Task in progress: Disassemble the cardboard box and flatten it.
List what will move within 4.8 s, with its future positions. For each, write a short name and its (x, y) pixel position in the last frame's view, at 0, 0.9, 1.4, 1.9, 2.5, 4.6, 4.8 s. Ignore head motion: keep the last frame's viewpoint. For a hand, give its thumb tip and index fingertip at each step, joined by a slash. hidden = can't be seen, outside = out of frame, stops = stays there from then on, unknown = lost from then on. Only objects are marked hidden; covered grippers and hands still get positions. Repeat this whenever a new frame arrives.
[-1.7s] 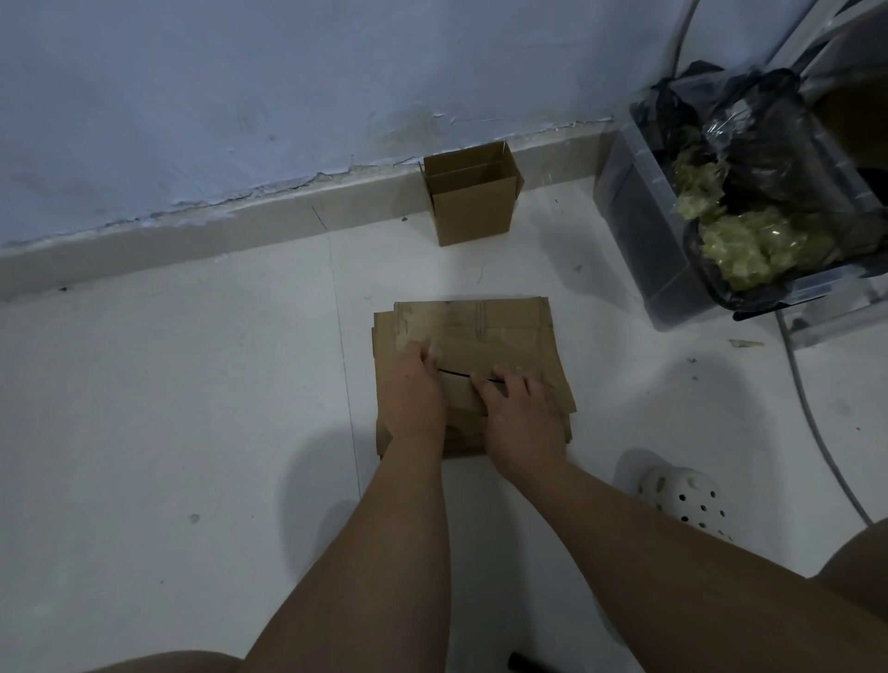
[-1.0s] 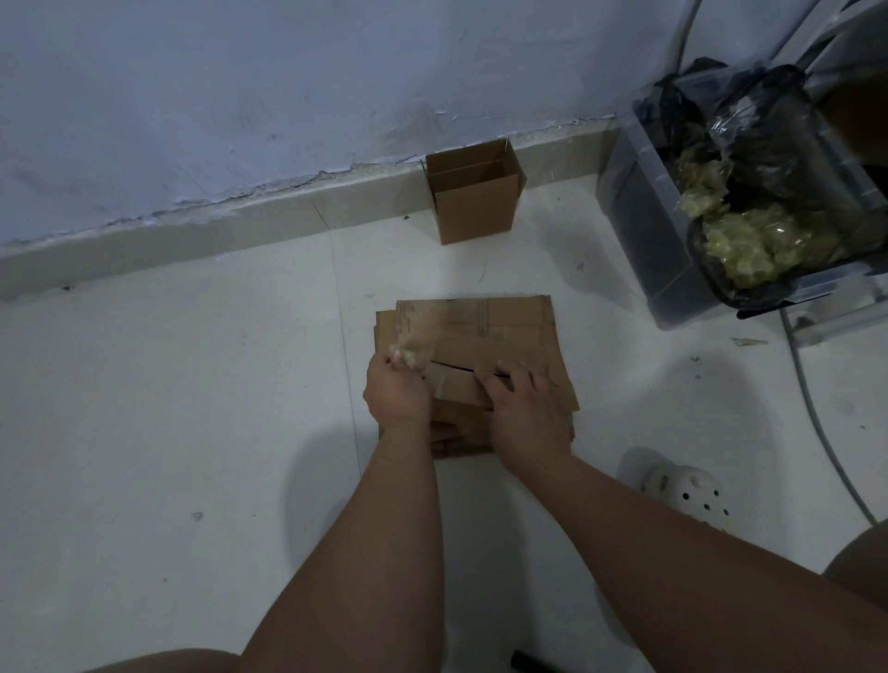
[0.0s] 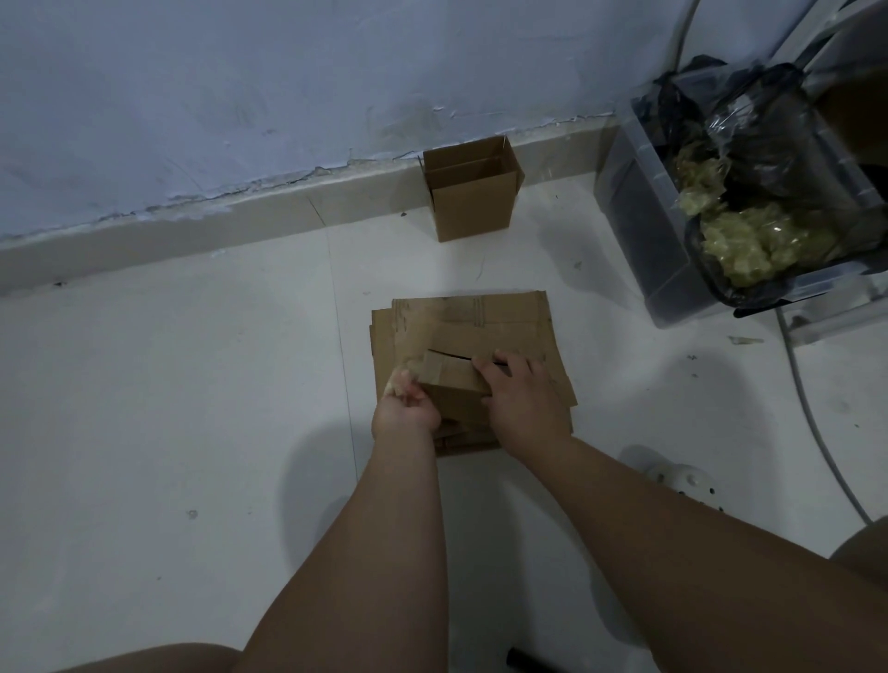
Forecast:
small brown cardboard box: (466, 366) (485, 372) (498, 390) stops
strip of clear packing tape: (402, 379) (484, 328) (495, 338) (547, 321) (534, 331) (747, 190) (752, 187)
left hand: (399, 379)/(404, 374) (463, 305)/(484, 343) (492, 343)/(468, 304) (486, 358)/(492, 331) (487, 359)/(493, 333) (477, 343)/(481, 329) (475, 343)/(480, 329)
right hand: (484, 389)/(478, 348) (486, 385)/(486, 342) (495, 336)/(499, 327) (566, 328)/(546, 315) (534, 328)/(526, 323) (735, 191)/(745, 188) (751, 197)/(751, 211)

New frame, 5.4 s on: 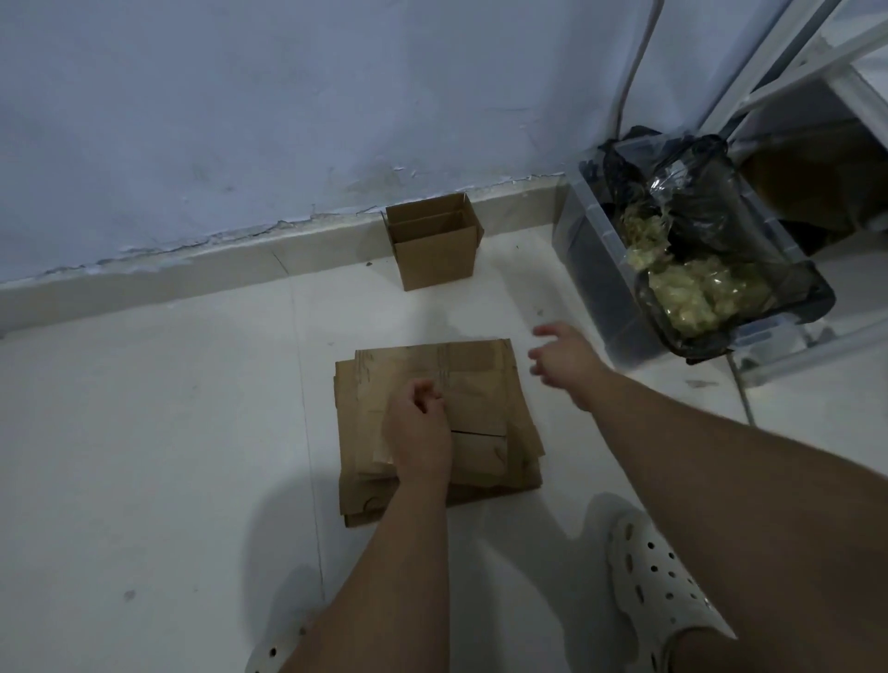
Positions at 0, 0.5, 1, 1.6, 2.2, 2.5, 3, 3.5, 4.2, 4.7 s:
small brown cardboard box: (461, 438) (462, 454) (482, 414) (480, 387) (462, 341) (488, 331) (472, 351) (446, 401) (434, 392) (440, 397)
left hand: (421, 395)/(427, 377) (372, 414)/(391, 425) (424, 424)/(441, 376) (441, 391)/(423, 356) (406, 393)/(413, 358) (491, 390)/(450, 343) (435, 381)/(398, 393) (419, 420)/(359, 390) (434, 426)/(432, 392) (443, 434)/(431, 389)
right hand: (538, 352)/(538, 331) (518, 446)/(505, 437) (532, 381)/(520, 418) (510, 403)/(526, 394) (527, 346)/(525, 306) (531, 306)/(520, 297) (553, 338)/(525, 320) (533, 430)/(526, 388) (461, 340)/(460, 311) (436, 263)/(445, 276)

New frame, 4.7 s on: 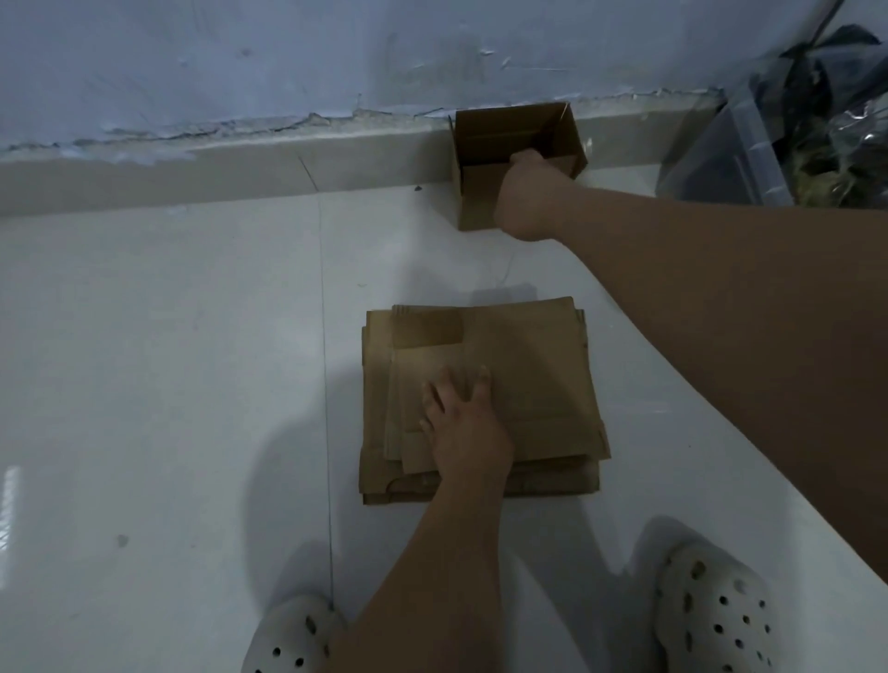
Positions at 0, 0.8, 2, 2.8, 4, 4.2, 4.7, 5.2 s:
small brown cardboard box: (508, 160) (508, 155) (510, 375) (514, 401) (522, 403) (524, 401) (541, 398) (528, 404)
strip of clear packing tape: hidden hidden (492, 335) (492, 335) (498, 409) (498, 403) (524, 378) (537, 380)
left hand: (490, 421)/(482, 363) (497, 418)/(480, 361) (418, 328)/(417, 358) (491, 373)/(472, 374) (467, 398)/(470, 394) (467, 395)/(469, 387) (492, 379)/(512, 378) (511, 352)/(522, 356)
right hand: (517, 202)/(529, 223) (514, 188)/(518, 209) (585, 420)/(570, 410) (537, 404)/(525, 359) (515, 432)/(493, 384) (512, 431)/(492, 375) (499, 416)/(513, 346) (544, 374)/(534, 373)

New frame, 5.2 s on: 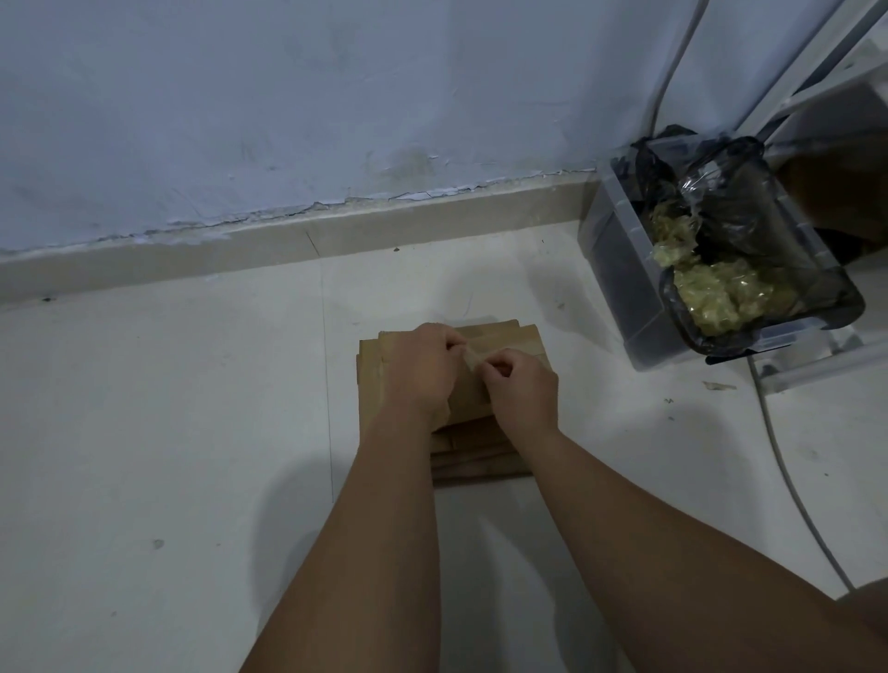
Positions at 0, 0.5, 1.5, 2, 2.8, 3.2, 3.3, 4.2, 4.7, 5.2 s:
small brown cardboard box: (472, 379) (484, 380) (502, 378) (495, 374) (496, 381) (487, 370) (485, 373) (477, 391) stops
strip of clear packing tape: (473, 358) (486, 365) (528, 358) (533, 356) (629, 342) (590, 357) (581, 358) (515, 381) (528, 390) (560, 417)
left hand: (455, 341)/(464, 346) (482, 388)/(465, 354) (498, 382)/(491, 334) (516, 399)/(481, 344) (507, 408)/(481, 348) (513, 394)/(497, 314) (500, 397)/(490, 319) (491, 410)/(483, 340) (493, 422)/(489, 347) (497, 424)/(491, 349)
right hand: (481, 358)/(477, 361) (485, 361)/(485, 364) (558, 350)/(547, 358) (571, 340)/(554, 355) (623, 349)/(562, 358) (622, 343)/(567, 340) (609, 347)/(561, 342) (498, 385)/(512, 374) (533, 380)/(517, 383) (566, 404)/(553, 401)

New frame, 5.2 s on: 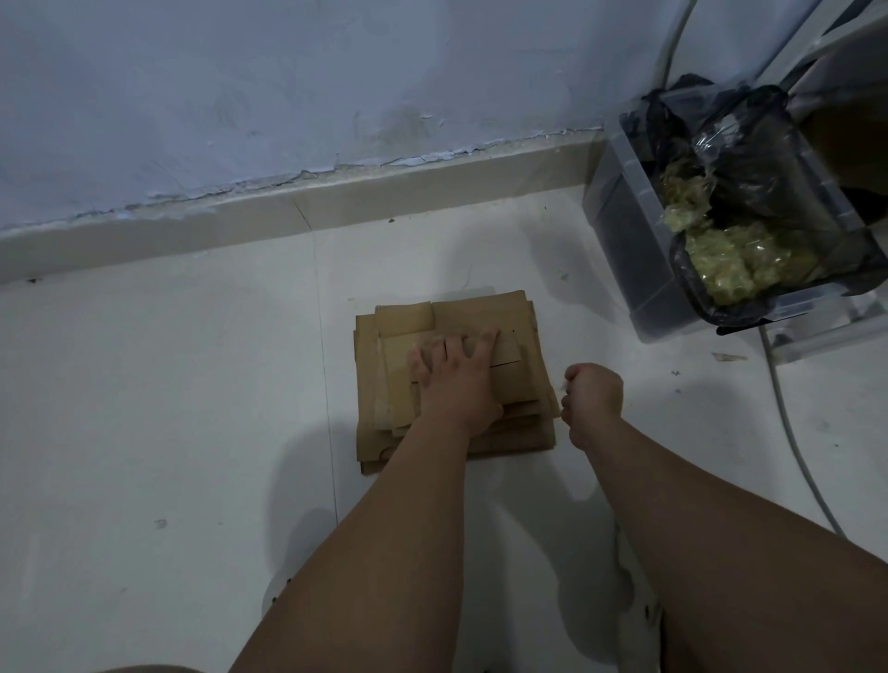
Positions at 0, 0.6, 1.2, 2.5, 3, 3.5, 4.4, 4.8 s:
small brown cardboard box: (475, 370) (472, 370) (477, 371) (502, 337) (501, 338) (503, 339) (473, 293) (498, 296)
strip of clear packing tape: (563, 393) (555, 401) (542, 338) hidden hidden hidden hidden hidden
left hand: (497, 401)/(491, 323) (495, 401)/(488, 323) (498, 403)/(489, 324) (539, 352)/(502, 276) (535, 357)/(501, 279) (536, 357)/(501, 280) (447, 257)/(421, 292) (469, 274)/(475, 279)
right hand: (570, 379)/(556, 376) (560, 359)/(553, 339) (541, 334)/(545, 311) unknown

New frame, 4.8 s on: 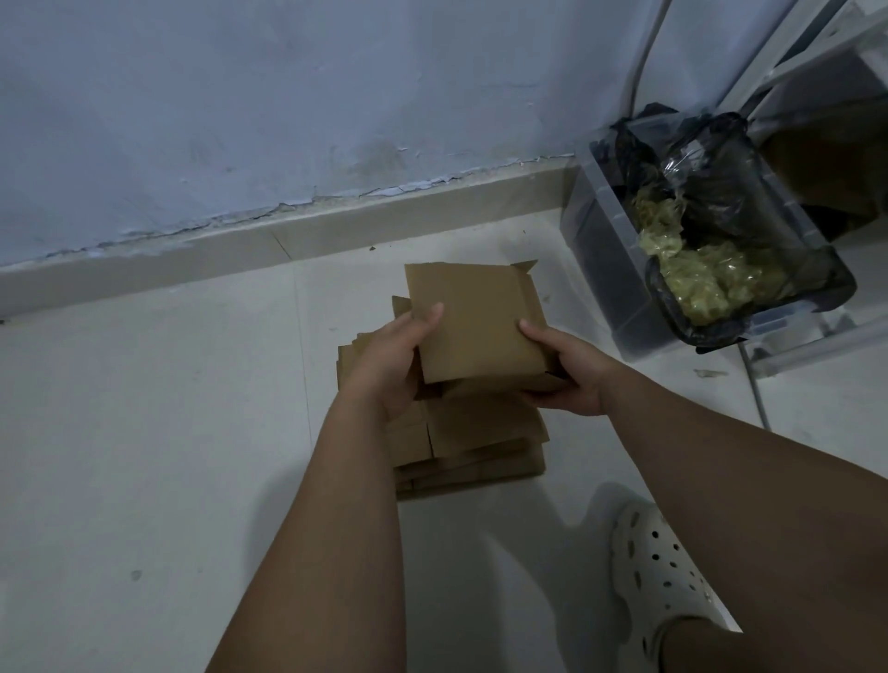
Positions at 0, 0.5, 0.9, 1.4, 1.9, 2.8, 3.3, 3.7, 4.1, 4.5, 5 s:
small brown cardboard box: (479, 326) (477, 326) (470, 344) (475, 348) (477, 344) (463, 345) (428, 368) (437, 383) (440, 389) stops
left hand: (448, 307)/(454, 310) (471, 323)/(458, 323) (375, 309)/(456, 319) (451, 351)/(437, 336) (445, 342)/(426, 330) (428, 353)/(359, 359) (385, 418)/(374, 417) (412, 436)/(370, 412) (455, 435)/(441, 404) (401, 401)/(349, 400) (397, 404)/(359, 415)
right hand: (511, 327)/(506, 342) (527, 334)/(521, 344) (523, 338)/(520, 347) (527, 344)/(525, 350) (567, 300)/(543, 324) (491, 355)/(485, 356) (488, 390)/(491, 375) (498, 394)/(514, 408) (486, 421)/(521, 369) (475, 414)/(533, 357) (476, 384)/(498, 395)

